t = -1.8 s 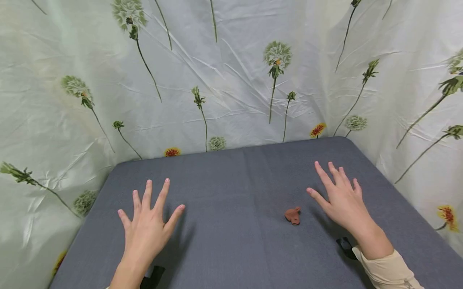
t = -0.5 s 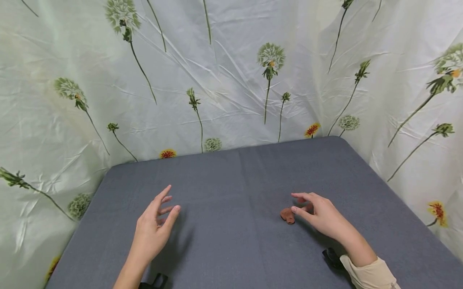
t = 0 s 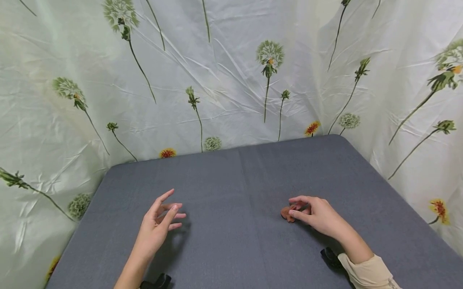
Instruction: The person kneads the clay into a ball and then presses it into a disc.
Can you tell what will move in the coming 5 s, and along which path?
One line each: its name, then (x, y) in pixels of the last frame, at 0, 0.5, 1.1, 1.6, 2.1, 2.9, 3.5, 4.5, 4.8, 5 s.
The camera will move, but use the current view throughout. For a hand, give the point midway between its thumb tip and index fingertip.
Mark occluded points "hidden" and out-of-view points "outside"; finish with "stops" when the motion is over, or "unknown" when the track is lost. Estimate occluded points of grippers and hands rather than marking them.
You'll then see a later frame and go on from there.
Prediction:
reddish-brown lump of clay: (287, 214) (287, 213) (286, 209) (288, 204) (281, 199) (244, 178) (219, 178) (210, 178) (207, 175) (207, 173)
left hand: (173, 197) (177, 201) (179, 201) (183, 202) (189, 202) (204, 178) (210, 166) (197, 163) (191, 162) (190, 161)
right hand: (287, 209) (287, 212) (289, 207) (290, 202) (283, 198) (248, 178) (224, 177) (206, 183) (201, 185) (201, 185)

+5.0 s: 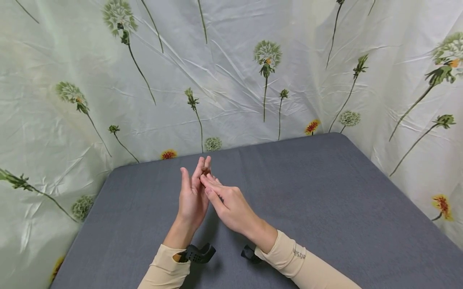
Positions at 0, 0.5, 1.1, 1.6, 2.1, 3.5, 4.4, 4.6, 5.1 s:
reddish-brown lump of clay: (206, 173) (207, 183) (208, 181) (210, 179) (200, 184) (208, 181) (208, 184) stops
left hand: (190, 161) (197, 163) (205, 163) (193, 164) (184, 161) (194, 162) (201, 162) (207, 163) (197, 162)
right hand: (200, 184) (204, 180) (212, 171) (207, 177) (197, 188) (207, 176) (209, 175) (214, 169) (208, 176)

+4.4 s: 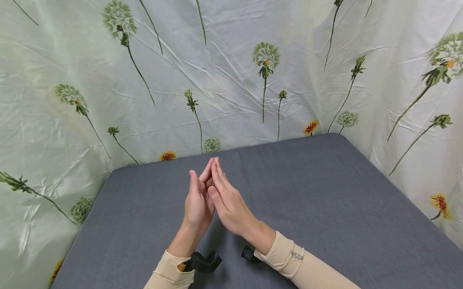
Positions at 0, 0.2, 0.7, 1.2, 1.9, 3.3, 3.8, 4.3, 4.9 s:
reddish-brown lump of clay: (208, 185) (207, 185) (206, 187) (205, 188) hidden hidden hidden hidden (200, 197)
left hand: (201, 163) (207, 164) (197, 163) (197, 163) (222, 176) (181, 161) (220, 172) (222, 172) (173, 159)
right hand: (209, 176) (214, 170) (207, 177) (204, 182) (221, 163) (196, 192) (219, 166) (234, 155) (200, 186)

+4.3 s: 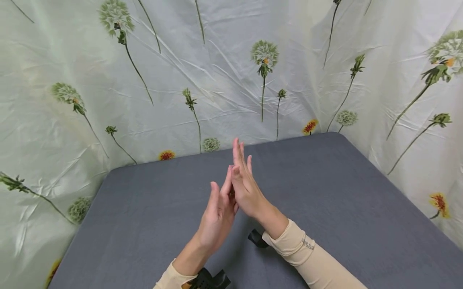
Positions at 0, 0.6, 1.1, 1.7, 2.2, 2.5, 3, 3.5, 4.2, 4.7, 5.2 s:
reddish-brown lump of clay: hidden (198, 197) hidden hidden hidden (250, 186) (221, 187) (205, 191) hidden hidden (226, 187)
left hand: (220, 171) (170, 158) (179, 161) (234, 178) (233, 179) (235, 179) (204, 167) (186, 161) (215, 172) (227, 176) (211, 172)
right hand: (232, 155) (198, 186) (198, 186) (232, 154) (249, 143) (259, 137) (226, 160) (210, 175) (226, 161) (241, 148) (229, 157)

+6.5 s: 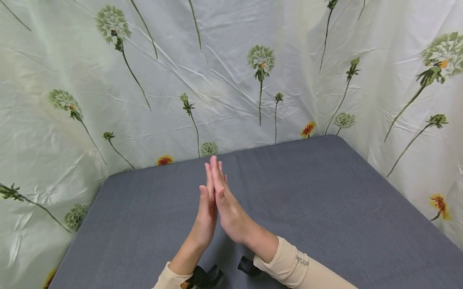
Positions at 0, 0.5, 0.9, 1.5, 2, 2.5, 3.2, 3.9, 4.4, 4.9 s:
left hand: (203, 171) (224, 180) (230, 183) (218, 180) (195, 171) (188, 168) (211, 176) (215, 180) (192, 171) (188, 169)
right hand: (214, 172) (226, 161) (237, 153) (231, 158) (210, 175) (206, 180) (221, 166) (230, 158) (211, 176) (207, 179)

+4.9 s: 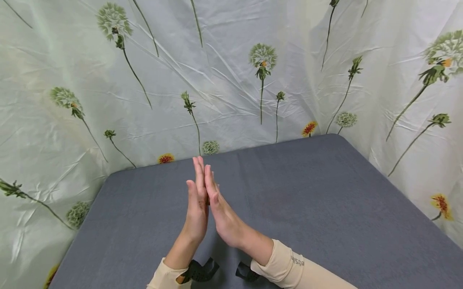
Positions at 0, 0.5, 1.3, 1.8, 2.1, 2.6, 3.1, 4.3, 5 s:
left hand: (189, 167) (215, 176) (210, 178) (195, 173) (193, 170) (206, 171) (203, 172) (216, 175) (182, 168)
right hand: (208, 177) (226, 161) (223, 163) (210, 172) (207, 177) (212, 173) (215, 169) (223, 165) (207, 176)

